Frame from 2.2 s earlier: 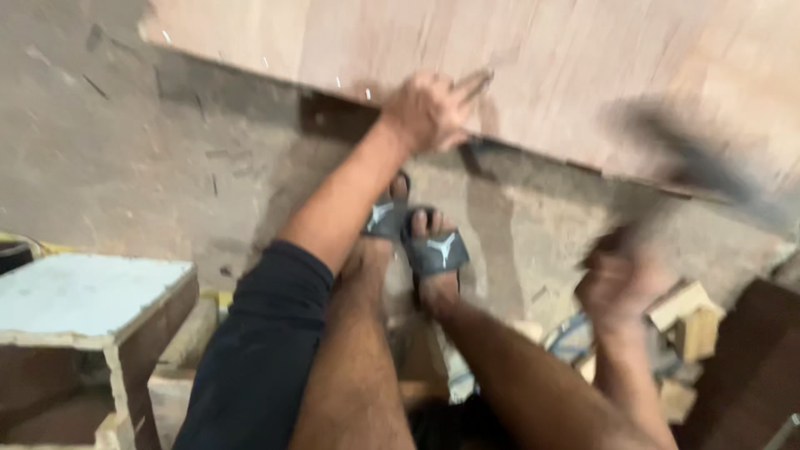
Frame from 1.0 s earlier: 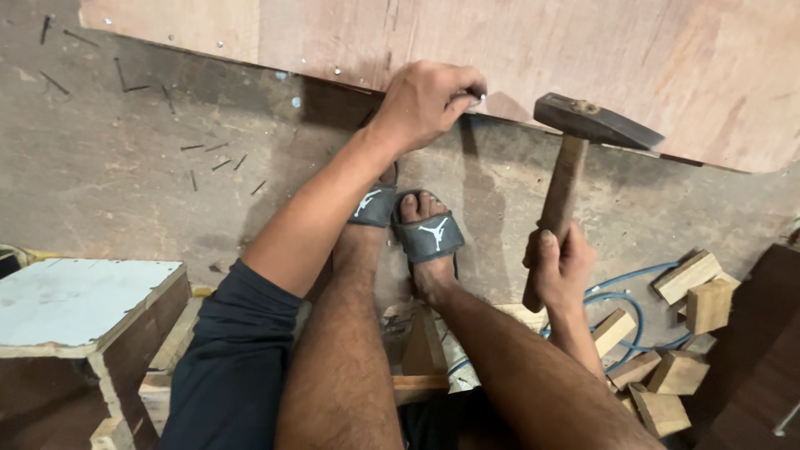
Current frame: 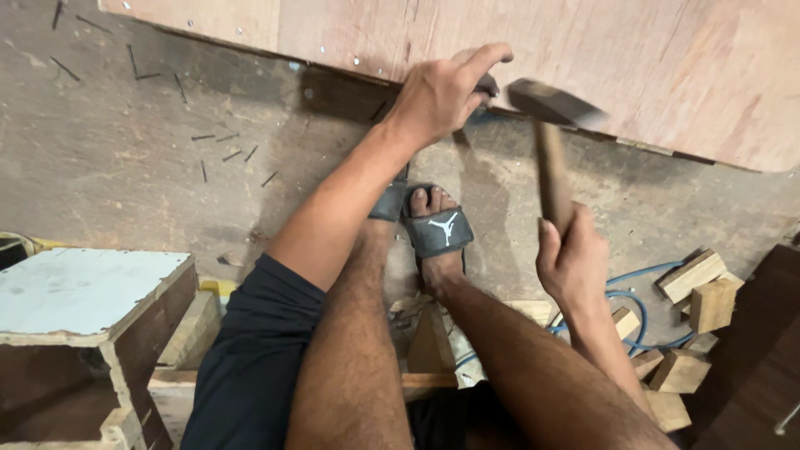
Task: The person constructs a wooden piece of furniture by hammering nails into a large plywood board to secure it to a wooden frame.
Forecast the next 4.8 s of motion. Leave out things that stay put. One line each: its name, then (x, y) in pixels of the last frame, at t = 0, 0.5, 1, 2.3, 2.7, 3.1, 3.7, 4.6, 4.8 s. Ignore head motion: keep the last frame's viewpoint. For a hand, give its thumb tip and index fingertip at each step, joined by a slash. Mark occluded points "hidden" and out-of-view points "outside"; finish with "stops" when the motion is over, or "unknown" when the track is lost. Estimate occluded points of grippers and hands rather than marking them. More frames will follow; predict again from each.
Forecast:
wooden-handled hammer: (551, 169) (568, 176) (619, 144) (570, 158) (571, 151) (567, 152) (568, 150) (543, 168) (571, 168)
left hand: (486, 94)/(505, 52) (454, 111)/(470, 55) (457, 116)/(467, 64) (384, 145)/(381, 135) (485, 96)/(492, 85) (497, 86)/(492, 82) (499, 90)/(492, 85) (496, 100)/(504, 62) (470, 114)/(491, 52)
right hand: (546, 220)/(559, 207) (557, 222)/(568, 211) (587, 229)/(594, 229) (560, 188)/(556, 200) (558, 186)/(554, 199) (558, 187)/(552, 198) (558, 187)/(554, 196) (547, 224)/(568, 206) (557, 220)/(575, 206)

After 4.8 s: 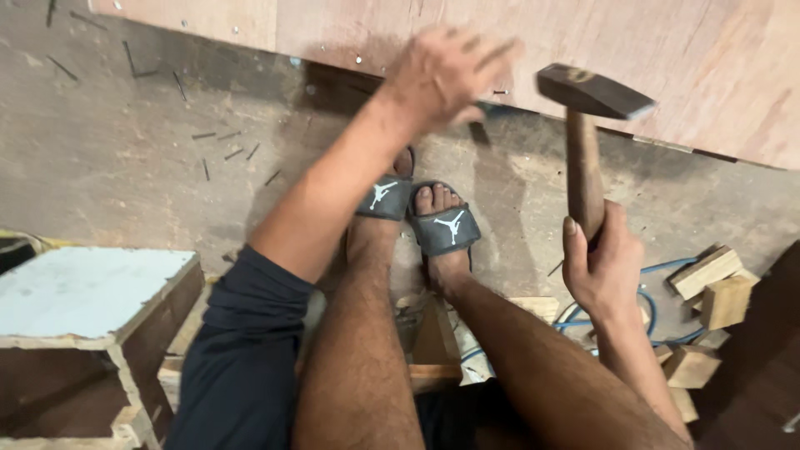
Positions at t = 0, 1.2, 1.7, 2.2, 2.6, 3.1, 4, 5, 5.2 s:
wooden-handled hammer: (584, 169) (755, 228) (539, 171) (541, 158) (547, 159) (540, 159) outside (637, 197) (592, 211)
single dark nail: hidden hidden hidden (457, 71) (476, 68) (470, 79) (473, 85) hidden hidden
left hand: (481, 111)/(507, 47) (459, 111)/(496, 32) (419, 123)/(434, 83) (458, 68)/(458, 63) (474, 72)/(478, 59) (467, 83)/(482, 43) (414, 25)/outside (440, 155)/(449, 151) (422, 151)/(422, 146)
right hand: (569, 222)/(587, 207) (521, 216)/(535, 211) (533, 209)/(550, 220) (528, 194)/(536, 210) (529, 190)/(536, 205) (528, 209)/(538, 211) (620, 231)/(624, 220) (608, 234)/(603, 247) (574, 241)/(571, 254)

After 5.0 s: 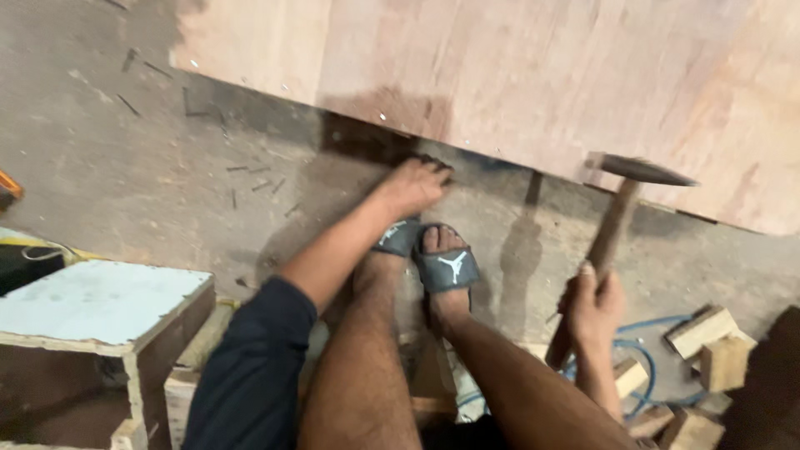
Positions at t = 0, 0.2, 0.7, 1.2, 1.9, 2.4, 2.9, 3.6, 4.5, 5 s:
wooden-handled hammer: (609, 235) (580, 244) (584, 236) (581, 228) (537, 208) (513, 201) (533, 211) (528, 262) hidden hidden
bunch of dark nails: (259, 185) (259, 185) (259, 185) (259, 185) (259, 185) (259, 185) (259, 185) (259, 185) (243, 185) (229, 193)
single dark nail: hidden hidden (471, 183) (492, 122) (484, 138) hidden hidden hidden hidden hidden
left hand: (438, 190)/(446, 186) (422, 185)/(422, 181) (461, 181)/(468, 176) (489, 129)/(495, 109) (494, 138)/(506, 100) (421, 56)/(409, 1) (417, 59)/(391, 7) (352, 155)/(345, 137) (254, 190)/(233, 181) (227, 199)/(232, 194)
right hand: (585, 267)/(580, 279) (555, 272)/(553, 284) (553, 269)/(557, 270) (554, 262)/(561, 265) (539, 253)/(555, 232) (561, 235)/(567, 220) (563, 249)/(570, 239) (536, 279)/(553, 277) (284, 180)/(247, 161) (285, 196)/(261, 180)

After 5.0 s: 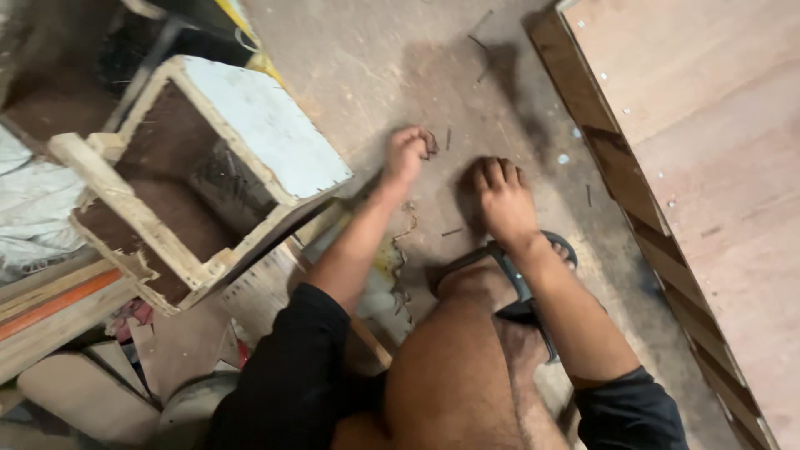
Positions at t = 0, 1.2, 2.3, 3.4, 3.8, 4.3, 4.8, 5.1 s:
bunch of dark nails: (428, 144) (436, 162) (452, 132) (482, 177) (476, 172) (428, 140) (421, 116) (432, 117)
left hand: (423, 147)/(431, 147) (434, 137)/(444, 145) (459, 109)/(476, 77) (485, 157)/(506, 133) (481, 151)/(485, 157) (423, 116)/(432, 135) (411, 85)/(428, 101) (433, 89)/(444, 84)
right hand: (484, 194)/(480, 167) (483, 202)/(484, 197) (470, 230)/(467, 217) (547, 179)/(554, 165) (593, 182)/(600, 188) (461, 119)/(471, 122) (479, 79)/(480, 71) (490, 81)/(488, 72)

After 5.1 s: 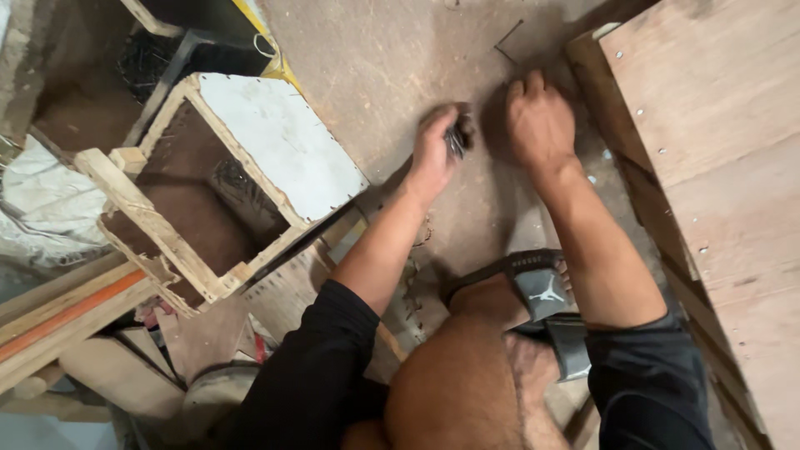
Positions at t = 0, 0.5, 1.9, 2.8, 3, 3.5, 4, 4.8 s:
wooden-handled hammer: (581, 421) (581, 421) (581, 421) (587, 438) (573, 440) (577, 414) (573, 415) (604, 437)
large plywood board on wooden frame: (725, 181) (725, 181) outside outside stops
bunch of dark nails: (455, 139) (456, 118) (780, 275) (529, 226) (553, 225) (674, 421) (648, 402) hidden
left hand: (457, 112)/(469, 107) (447, 85)/(463, 85) outside (558, 218)/(560, 210) (592, 225)/(579, 210) (695, 412)/(698, 412) (673, 405)/(660, 410) outside
right hand: (521, 106)/(520, 95) (491, 61)/(491, 28) (768, 403)/outside outside outside (585, 440)/outside (584, 440)/(603, 448) outside

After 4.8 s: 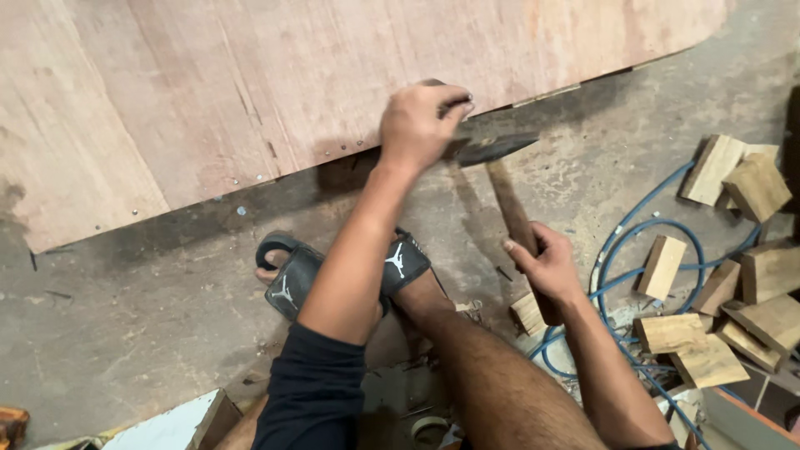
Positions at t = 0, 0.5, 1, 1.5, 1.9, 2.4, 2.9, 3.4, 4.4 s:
wooden-handled hammer: (512, 212) (531, 151) (559, 157) (495, 181) (535, 165) (654, 262) (694, 246) (492, 167) (507, 175)
single dark nail: (468, 100) (463, 98) (451, 107) (451, 107) (451, 107) (451, 107) hidden hidden hidden
left hand: (470, 103)/(468, 97) (457, 104)/(460, 94) (430, 101)/(431, 99) (422, 134)/(414, 81) (418, 130)/(408, 80) (422, 133)/(412, 84) (413, 129)/(405, 80) (418, 144)/(408, 98) (475, 260)/(480, 253)
right hand: (506, 244)/(514, 243) (538, 201)/(551, 186) (545, 206)/(567, 183) (508, 206)/(524, 187) (536, 209)/(544, 197) (594, 215)/(594, 203) (509, 186)/(522, 178) (499, 197)/(514, 198) (509, 191)/(501, 206)

